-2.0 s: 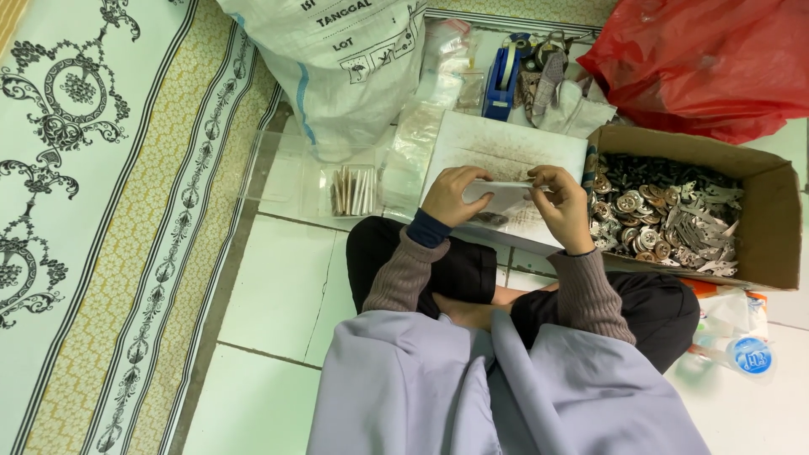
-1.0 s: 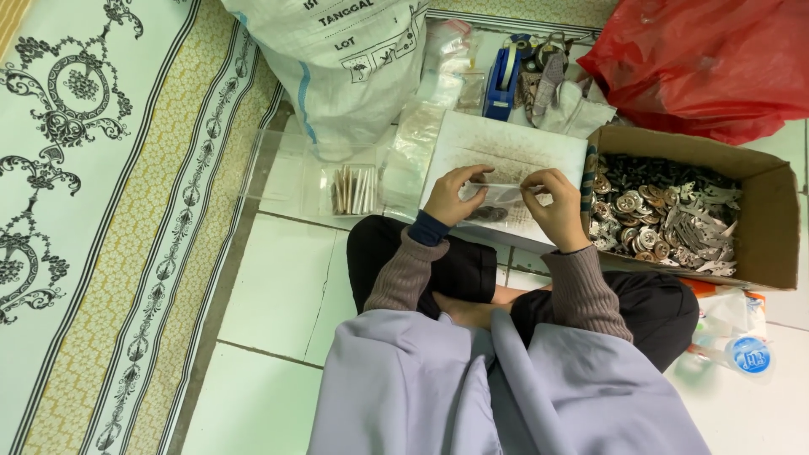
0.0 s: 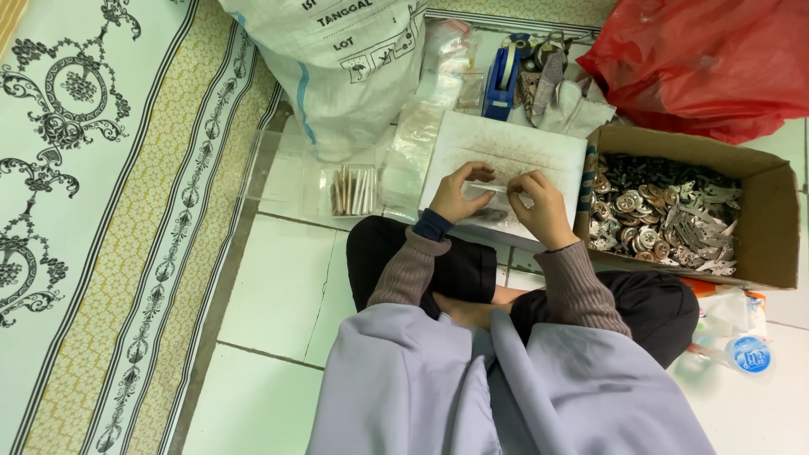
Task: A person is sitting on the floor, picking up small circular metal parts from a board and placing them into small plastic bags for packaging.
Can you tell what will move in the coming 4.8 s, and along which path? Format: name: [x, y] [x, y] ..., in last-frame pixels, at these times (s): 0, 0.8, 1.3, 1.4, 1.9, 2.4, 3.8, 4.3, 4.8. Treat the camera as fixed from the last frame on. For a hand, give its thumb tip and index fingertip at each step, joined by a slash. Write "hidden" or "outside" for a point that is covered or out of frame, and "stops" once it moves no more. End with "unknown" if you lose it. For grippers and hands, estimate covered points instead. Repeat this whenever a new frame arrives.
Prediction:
left hand: [494, 194]/[493, 170] [492, 193]/[497, 176] [489, 199]/[491, 177] [486, 198]/[488, 179] [489, 196]/[492, 180] [486, 197]/[485, 177] [477, 200]/[480, 184] [478, 196]/[479, 180] [474, 189]/[471, 177]

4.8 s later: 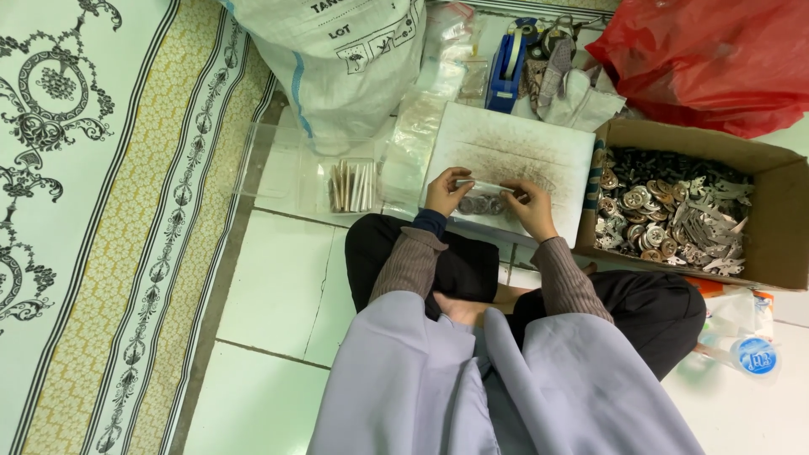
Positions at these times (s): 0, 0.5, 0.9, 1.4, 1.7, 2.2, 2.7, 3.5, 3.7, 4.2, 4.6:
small plastic bag of metal parts with white header: [484, 197] [488, 197] [488, 195] [465, 170] [463, 168] [467, 168] [468, 168] [468, 171] [468, 172] [465, 170] [463, 167]
left hand: [474, 184]/[470, 171] [474, 185]/[475, 178] [478, 188]/[481, 180] [458, 159]/[459, 158] [452, 155]/[455, 157] [458, 160]/[461, 159] [460, 161]/[462, 158] [460, 165]/[462, 160] [460, 166]/[462, 161] [457, 165]/[459, 159] [454, 158]/[454, 157]
right hand: [504, 193]/[501, 183] [504, 188]/[503, 179] [507, 184]/[507, 175] [532, 125]/[533, 124] [519, 101]/[525, 100] [525, 100]/[527, 102] [528, 111]/[528, 116] [514, 127]/[525, 131] [514, 128]/[527, 131] [537, 123]/[536, 128] [550, 142]/[549, 142]

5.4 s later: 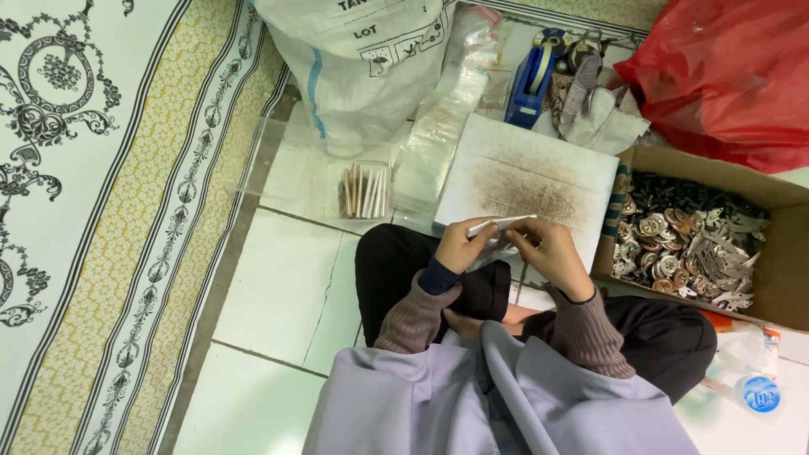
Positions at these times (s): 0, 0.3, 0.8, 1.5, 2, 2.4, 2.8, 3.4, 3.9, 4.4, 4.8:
small plastic bag of metal parts with white header: [498, 236] [503, 237] [508, 231] [511, 237] [515, 241] [516, 238] [516, 236] [488, 230] [361, 191] [346, 192] [353, 190]
left hand: [493, 227]/[498, 219] [502, 230]/[508, 221] [497, 225]/[506, 217] [515, 236]/[511, 215] [518, 242]/[502, 201] [510, 233]/[511, 215] [510, 230]/[511, 213] [478, 231]/[477, 225] [356, 205]/[349, 206] [353, 205]/[344, 208] [362, 195]/[336, 183]
right hand: [512, 236]/[510, 233] [517, 234]/[517, 230] [511, 225]/[543, 208] [521, 223]/[536, 187] [542, 210]/[536, 193] [536, 224]/[543, 195] [537, 230]/[546, 197] [502, 230]/[504, 216] [374, 177]/[371, 174] [357, 180]/[347, 174] [374, 185]/[378, 183]

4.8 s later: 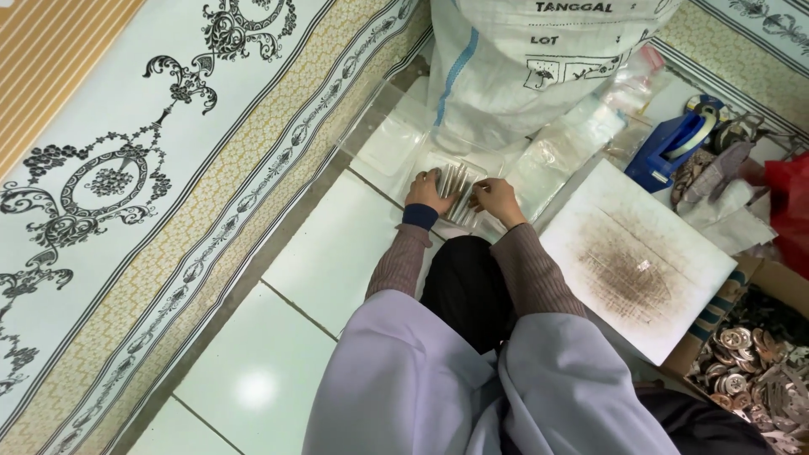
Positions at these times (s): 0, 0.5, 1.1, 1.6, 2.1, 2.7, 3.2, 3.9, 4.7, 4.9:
white cloth rag: [731, 217] [731, 217] [731, 217] [731, 217] [731, 217] [731, 217] [731, 217] [731, 217] [721, 203] [686, 224]
left hand: [459, 194]/[435, 170] [453, 191]/[443, 177] [460, 188]/[447, 184] [468, 189]/[448, 183] [469, 187]/[447, 191] [466, 186]/[447, 180] [478, 194]/[450, 182] [634, 213]/[625, 188] [664, 216]/[669, 194] [667, 227]/[674, 195]
right hand: [473, 189]/[474, 187] [458, 196]/[461, 199] [477, 195]/[489, 201] [481, 201]/[492, 205] [477, 209]/[491, 211] [481, 206]/[492, 206] [482, 205]/[492, 206] [641, 204]/[655, 198] [704, 221]/[708, 211] [660, 244]/[675, 242]

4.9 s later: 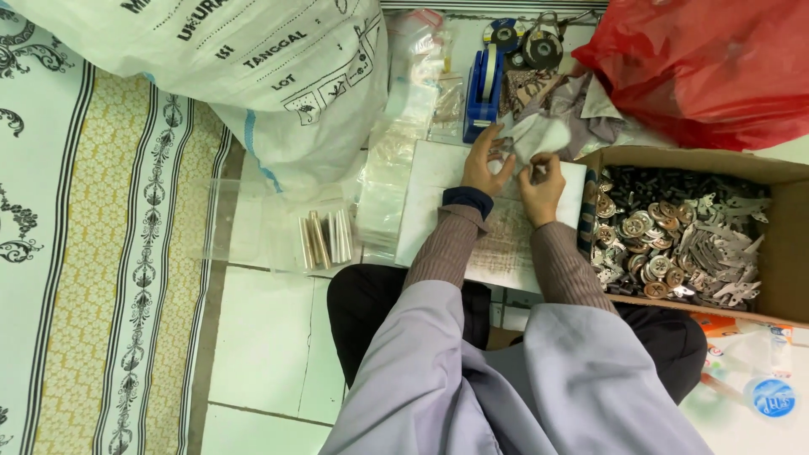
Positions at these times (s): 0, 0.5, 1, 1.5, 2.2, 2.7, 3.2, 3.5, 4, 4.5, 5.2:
white cloth rag: [537, 136] [492, 203] [492, 201] [491, 214] [494, 225] [496, 225] [497, 225] [498, 225] [492, 218] stops
left hand: [513, 155]/[501, 123] [510, 232]/[501, 228] [498, 228]/[500, 209] [492, 217]/[480, 188] [498, 225]/[488, 216] [499, 223]/[488, 218] [499, 223]/[488, 218] [498, 223]/[488, 218] [486, 217]/[482, 205] [491, 217]/[484, 201] [475, 212]/[473, 209]
right hand: [525, 169]/[533, 160] [514, 228]/[516, 213] [510, 227]/[509, 219] [510, 221]/[506, 229] [514, 221]/[509, 233] [517, 220]/[511, 228] [518, 220]/[511, 226] [518, 220]/[511, 226] [510, 224]/[508, 219] stops

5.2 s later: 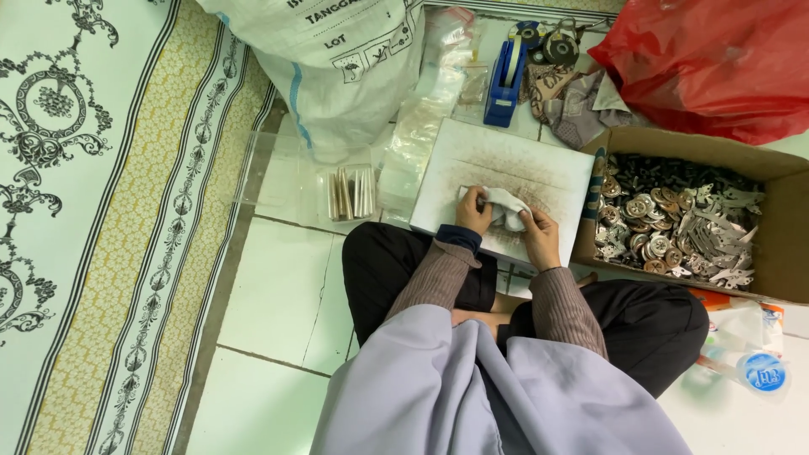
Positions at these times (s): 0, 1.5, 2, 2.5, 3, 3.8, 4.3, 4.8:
white cloth rag: [504, 205] [502, 216] [515, 218] [505, 206] [502, 210] [509, 213] [512, 213] [521, 202]
left hand: [486, 203]/[484, 198] [479, 186]/[476, 206] [508, 206]/[489, 191] [485, 200]/[484, 178] [486, 194]/[487, 206] [494, 199]/[493, 196] [486, 189]/[483, 212] [510, 204]/[505, 209]
right hand: [523, 210]/[518, 207] [524, 209]/[521, 211] [540, 210]/[533, 203] [528, 212]/[528, 213] [533, 212]/[528, 194] [525, 212]/[523, 207] [533, 207]/[523, 211] [515, 215]/[510, 213]

